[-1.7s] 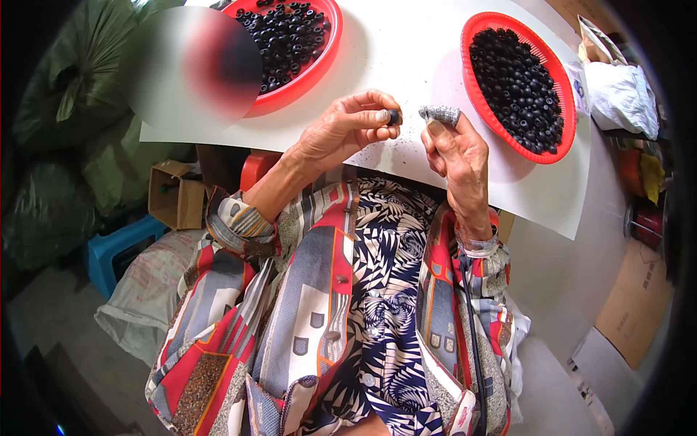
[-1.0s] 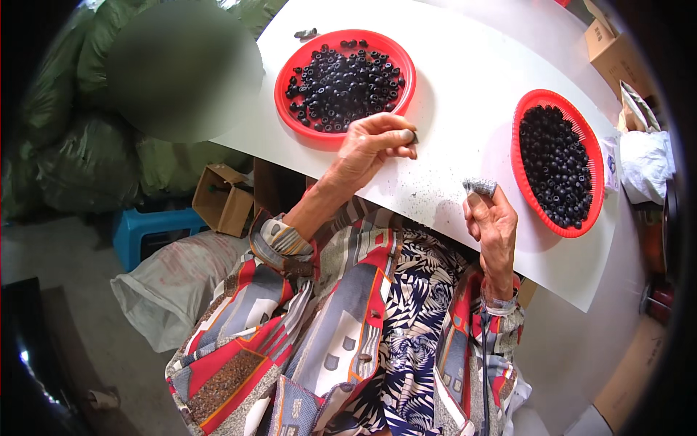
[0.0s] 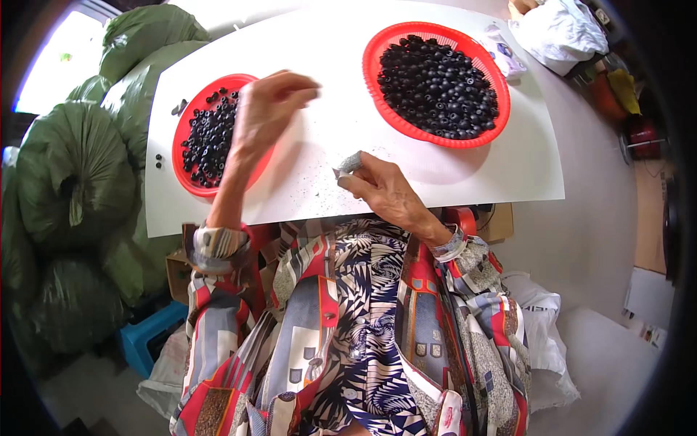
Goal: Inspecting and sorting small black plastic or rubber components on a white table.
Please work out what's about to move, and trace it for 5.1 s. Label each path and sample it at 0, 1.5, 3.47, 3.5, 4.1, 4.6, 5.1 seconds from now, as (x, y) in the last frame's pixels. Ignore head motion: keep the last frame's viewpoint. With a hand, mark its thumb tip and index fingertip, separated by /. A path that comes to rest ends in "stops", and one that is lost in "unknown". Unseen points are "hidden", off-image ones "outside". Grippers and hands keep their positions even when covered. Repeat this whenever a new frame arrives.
left hand: (314, 94)/(315, 87) (315, 170)/(326, 160) (318, 166)/(326, 153) (318, 166)/(326, 153) (320, 167)/(327, 155) stops
right hand: (345, 180)/(356, 179) (347, 175)/(360, 177) (339, 183)/(354, 164) (339, 183)/(354, 164) (339, 181)/(348, 161) stops

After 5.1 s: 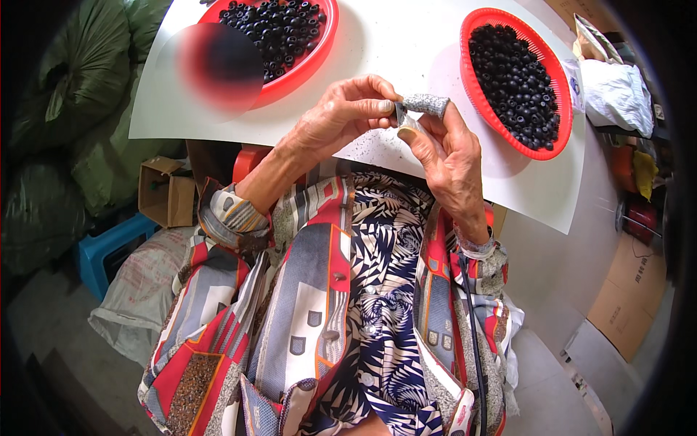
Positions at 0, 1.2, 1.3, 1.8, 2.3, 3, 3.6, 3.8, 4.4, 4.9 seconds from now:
small black ring-shaped part: (399, 109) (393, 108) (390, 107) (390, 110) (389, 100) (389, 111) (384, 122) (381, 128) (385, 120) (387, 120)
small metal trimming blade: (408, 121) (432, 112) (425, 111) (424, 120) (417, 117) (401, 128) (395, 135) (393, 138) (395, 133) (395, 132)
left hand: (389, 108)/(397, 99) (378, 105)/(394, 98) (380, 102)/(393, 98) (382, 105)/(391, 101) (379, 103)/(391, 93) (373, 99)/(386, 102) (373, 105)/(387, 112) (372, 109)/(383, 115) (374, 109)/(387, 110) (378, 103)/(388, 108)
right hand: (407, 133)/(415, 114) (428, 117)/(421, 103) (420, 117)/(417, 106) (422, 124)/(416, 110) (416, 124)/(413, 112) (403, 137)/(413, 117) (396, 144)/(414, 130) (393, 148)/(413, 133) (398, 142)/(403, 122) (397, 141)/(403, 123)

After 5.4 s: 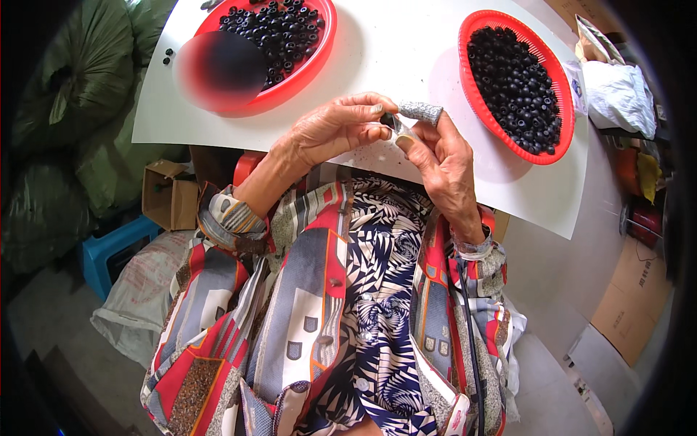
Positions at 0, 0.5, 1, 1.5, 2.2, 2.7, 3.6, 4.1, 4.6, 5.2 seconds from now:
small metal trimming blade: (402, 131) (400, 132) (398, 133) (396, 135) (411, 123) (425, 117) (428, 126) (382, 137) (384, 141) (386, 144)
left hand: (376, 109)/(389, 108) (376, 108)/(386, 109) (378, 110)/(387, 111) (377, 114)/(386, 115) (378, 103)/(390, 102) (373, 108)/(391, 101) (316, 55)/(320, 45) (381, 25)/(382, 17) (483, 84)/(499, 90) (477, 103)/(490, 99)
right hand: (404, 141)/(407, 124) (401, 142)/(412, 128) (396, 142)/(411, 129) (395, 145)/(409, 134) (409, 126)/(407, 117) (427, 119)/(422, 114) (428, 126)/(423, 117) (381, 146)/(386, 127) (382, 154)/(390, 135) (386, 154)/(392, 135)

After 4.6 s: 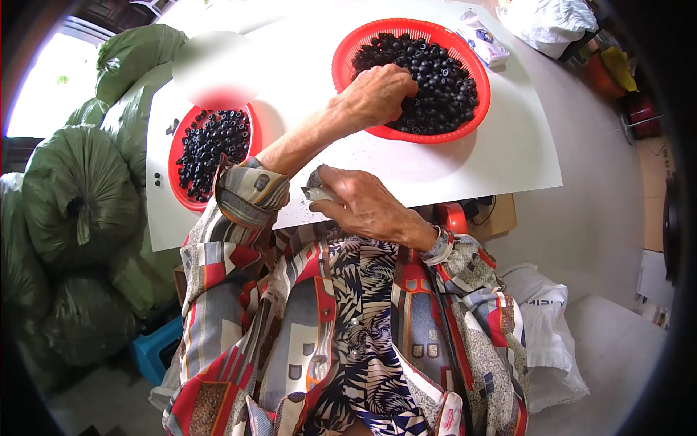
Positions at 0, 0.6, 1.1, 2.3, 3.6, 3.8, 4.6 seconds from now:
small black ring-shaped part: hidden (366, 121) (305, 161) (308, 167) (319, 170) (320, 170) (318, 163)
small metal trimming blade: (316, 194) (324, 195) (340, 161) (329, 159) (327, 176) (327, 175) (333, 160)
left hand: (390, 99)/(409, 93) (356, 128)/(371, 115) (299, 164)/(305, 154) (300, 171)/(310, 161) (314, 179)/(315, 163) (315, 179)/(315, 163) (309, 169)/(316, 154)
right hand: (316, 205)/(321, 187) (325, 203)/(327, 185) (337, 167)/(338, 157) (331, 167)/(331, 150) (326, 183)/(336, 169) (326, 183)/(337, 169) (333, 163)/(329, 157)

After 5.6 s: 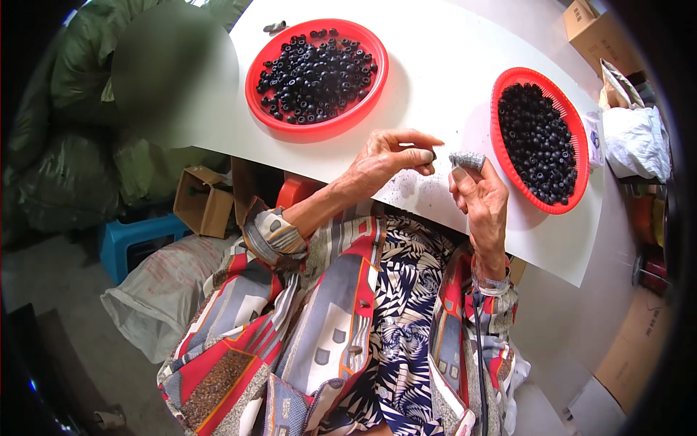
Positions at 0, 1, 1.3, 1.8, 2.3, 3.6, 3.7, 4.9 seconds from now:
small metal trimming blade: (456, 168) (450, 168) (445, 174) (443, 174) (445, 174) (428, 177) (421, 186) (439, 168)
left hand: (429, 154)/(437, 151) (417, 150)/(424, 142) (424, 160)/(433, 151) (427, 163)/(436, 154) (427, 165)/(435, 156) (412, 58)/(410, 51) (509, 122)/(514, 118) (425, 145)/(437, 140)
right hand: (457, 170)/(453, 165) (451, 176)/(455, 171) (443, 180)/(451, 173) (440, 181)/(450, 175) (440, 178)/(450, 172) (428, 185)/(432, 181) (417, 193)/(431, 191) (434, 172)/(437, 172)

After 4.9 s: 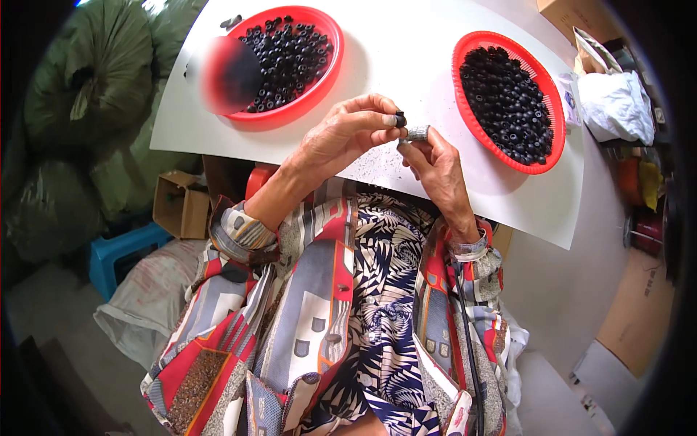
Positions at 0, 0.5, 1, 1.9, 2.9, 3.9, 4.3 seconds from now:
small black ring-shaped part: (400, 120) (399, 131) (389, 120) (394, 127) (399, 136) (403, 134) (397, 135)
small metal trimming blade: (405, 141) (408, 142) (409, 141) (422, 138) (409, 145) (423, 135) (416, 136)
left hand: (385, 117)/(397, 111) (387, 130)/(392, 124) (373, 120)/(391, 110) (388, 130)/(396, 124) (392, 137)/(402, 126) (397, 135)/(406, 127) (391, 131)/(404, 128)
right hand: (400, 145)/(404, 145) (404, 145)/(407, 145) (407, 144)/(409, 142) (421, 143)/(423, 137) (407, 151)/(417, 140) (423, 140)/(418, 134) (419, 141)/(414, 134)

